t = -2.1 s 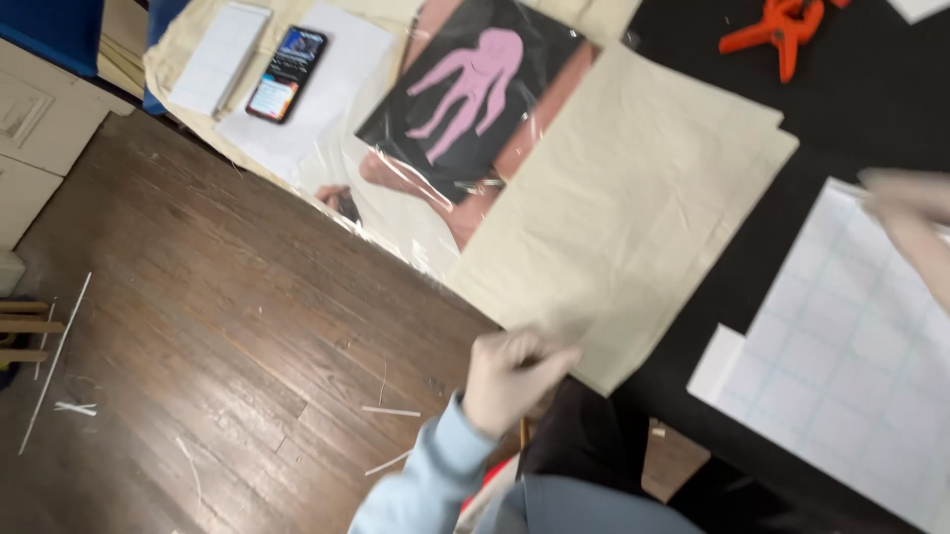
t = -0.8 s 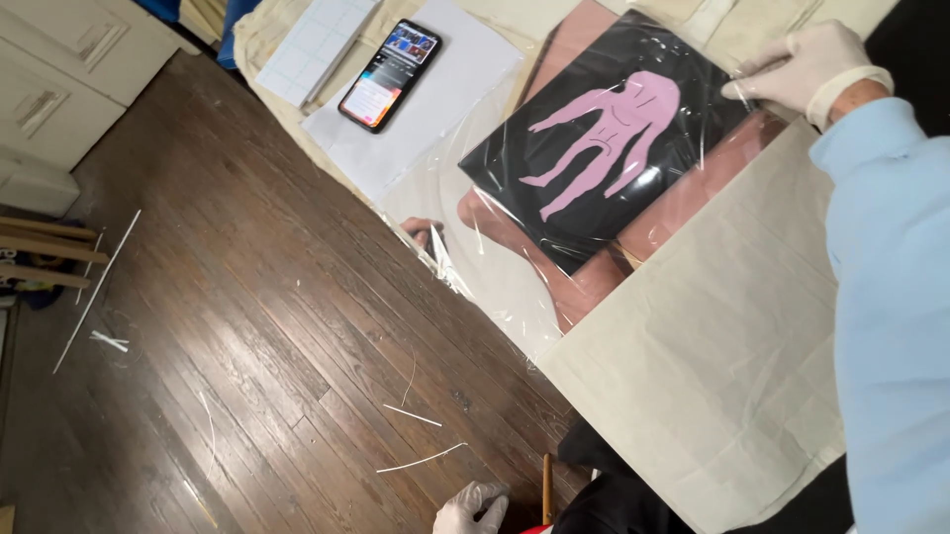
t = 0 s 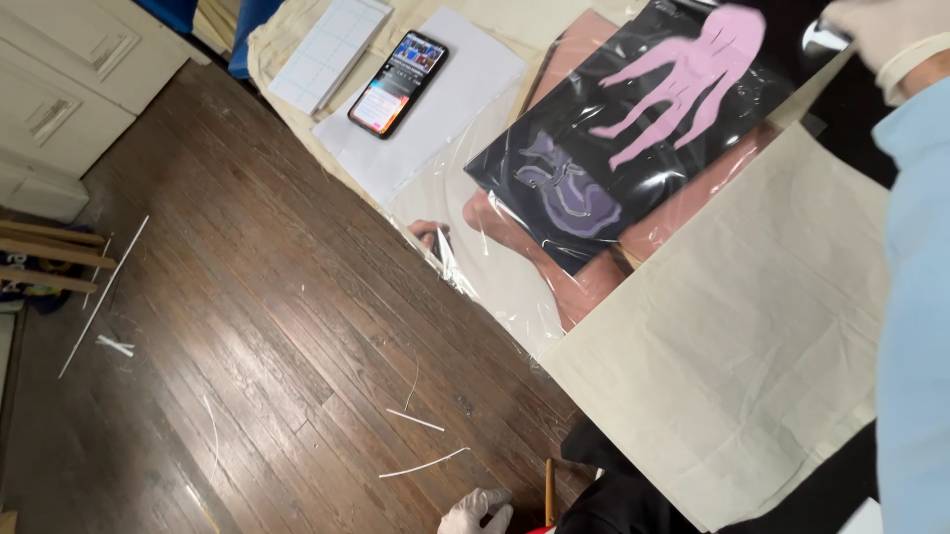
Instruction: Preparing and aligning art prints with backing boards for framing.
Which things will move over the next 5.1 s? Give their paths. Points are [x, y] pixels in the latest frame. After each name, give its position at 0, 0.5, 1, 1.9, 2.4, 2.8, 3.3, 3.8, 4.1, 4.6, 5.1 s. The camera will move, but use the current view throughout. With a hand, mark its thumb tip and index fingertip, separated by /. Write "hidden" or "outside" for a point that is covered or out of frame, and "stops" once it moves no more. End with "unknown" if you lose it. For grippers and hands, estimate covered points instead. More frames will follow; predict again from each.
black print with pink figure: [695, 77] hidden hidden [409, 307] outside outside outside outside outside outside outside
left hand: [507, 509]/[503, 493] [504, 456]/[511, 440] [469, 358]/[380, 199] [357, 409]/[357, 386] outside outside outside outside outside outside outside

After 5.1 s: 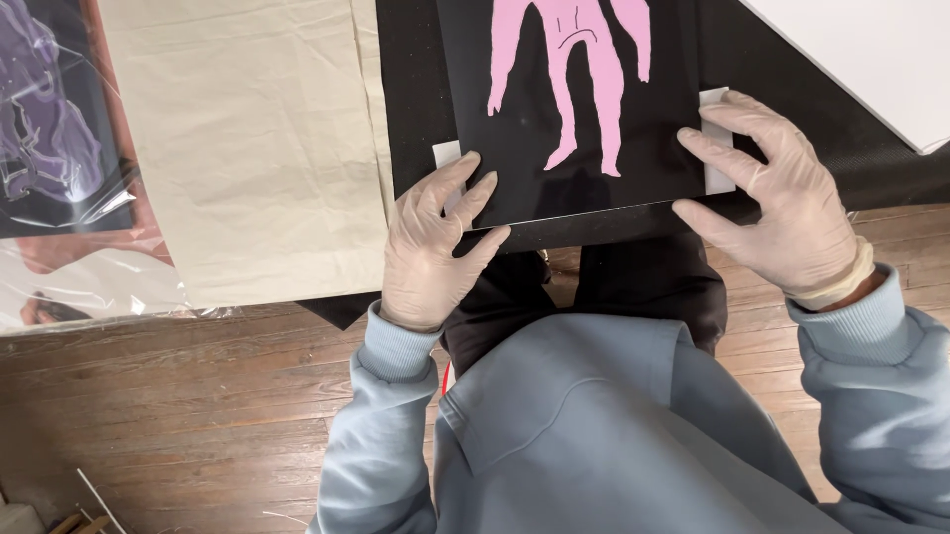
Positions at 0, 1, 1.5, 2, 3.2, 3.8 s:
black print with pink figure: [576, 52] [566, 86] [574, 120] [571, 126] [573, 142] [571, 145]
right hand: [677, 210]/[682, 141] [680, 200]/[684, 166] [691, 194]/[691, 173] stops

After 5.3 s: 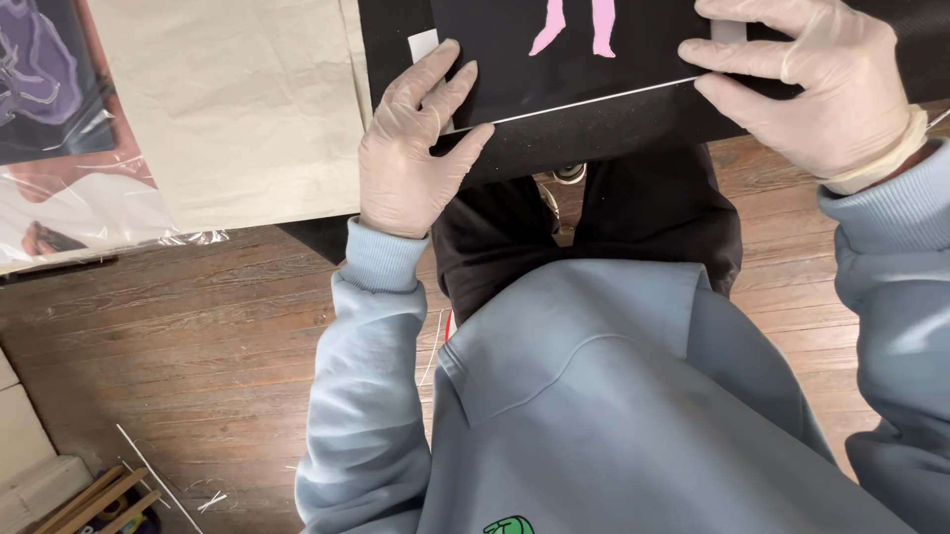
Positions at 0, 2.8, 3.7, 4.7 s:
black print with pink figure: [576, 27] [554, 137] [579, 101] outside
left hand: [489, 129]/[476, 66] [485, 105]/[472, 94] [469, 101]/[493, 60] [602, 30]/outside
right hand: [717, 78]/[705, 57] [813, 55]/[820, 82] [750, 67]/[739, 40] [737, 67]/[729, 33]

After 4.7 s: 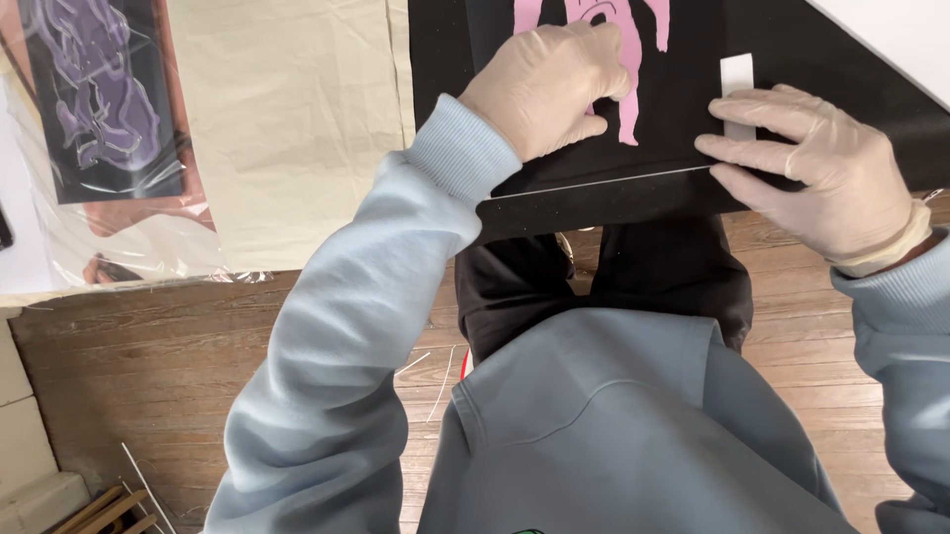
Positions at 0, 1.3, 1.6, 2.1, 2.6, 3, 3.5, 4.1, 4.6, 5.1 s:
black print with pink figure: [616, 37] [587, 35] stops
white rectangular board strip: [898, 37] [786, 158] [708, 171] [607, 146] [593, 151] [597, 155] [603, 147] stops
left hand: [597, 119]/[608, 86] [588, 92]/[605, 80] [594, 81]/[600, 87] [577, 76]/outside [584, 87]/outside [582, 55]/[587, 23] [556, 178]/[564, 122] [542, 195]/[558, 107] [541, 195]/[563, 103] [535, 190]/[557, 108]
right hand: [715, 167]/[708, 139] [859, 204]/[816, 137] [776, 219]/[731, 156] [673, 197]/[634, 142] [655, 200]/[617, 136] [660, 195]/[623, 124] [662, 189]/[626, 105] [652, 197]/[627, 110] [651, 195]/[625, 108] [650, 190]/[628, 105]

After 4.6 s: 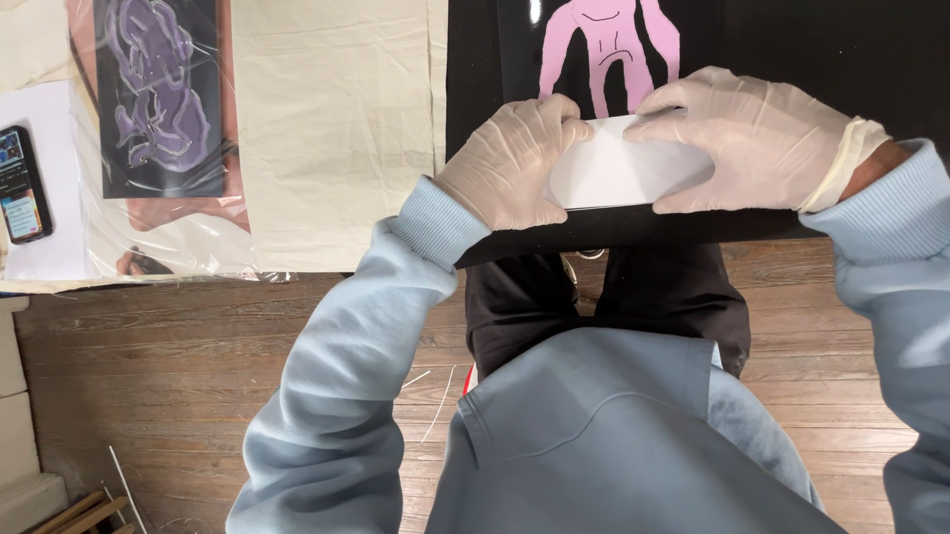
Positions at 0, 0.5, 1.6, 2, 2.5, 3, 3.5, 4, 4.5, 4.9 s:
right hand: [663, 212]/[640, 134] [662, 208]/[644, 132] [666, 203]/[639, 134] [664, 201]/[642, 130] [682, 166]/[650, 134] [694, 200]/[650, 130] [687, 198]/[645, 133] [675, 203]/[641, 141] stops

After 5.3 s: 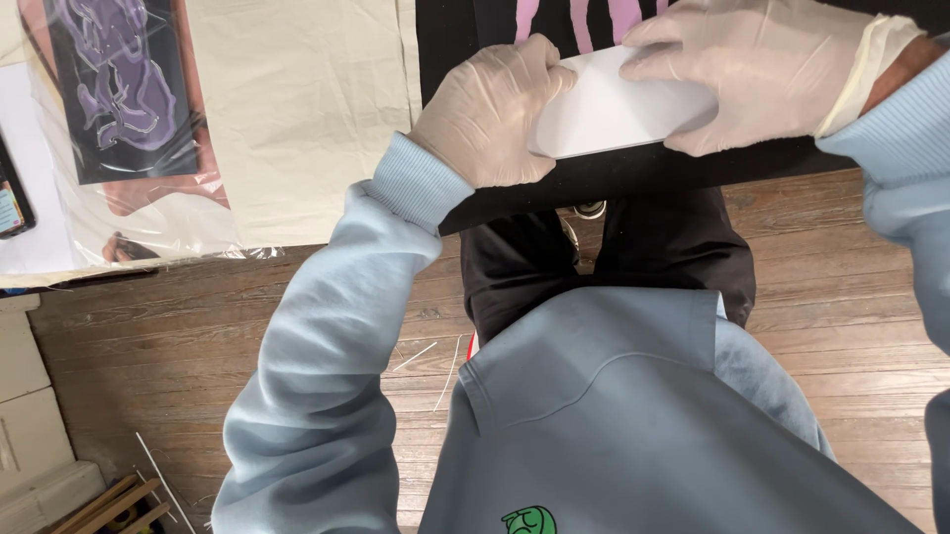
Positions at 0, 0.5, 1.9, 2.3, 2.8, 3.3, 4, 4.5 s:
black print with pink figure: [591, 21] [591, 21] [591, 21] outside outside outside outside outside
white rectangular board strip: [612, 101] [605, 95] [586, 104] [594, 108] [592, 111] [573, 113] [590, 134] [624, 146]
left hand: [541, 148]/[561, 73] [547, 152]/[562, 70] [536, 164]/[548, 159] [552, 163]/[560, 159] [577, 141]/[576, 147] [580, 134]/[586, 139] [589, 151]/[589, 145] [623, 165]/[623, 158]
right hand: [678, 132]/[640, 62] [675, 133]/[631, 65] [645, 131]/[594, 86] [653, 122]/[619, 89] [659, 133]/[604, 91] [642, 144]/[592, 98] unknown

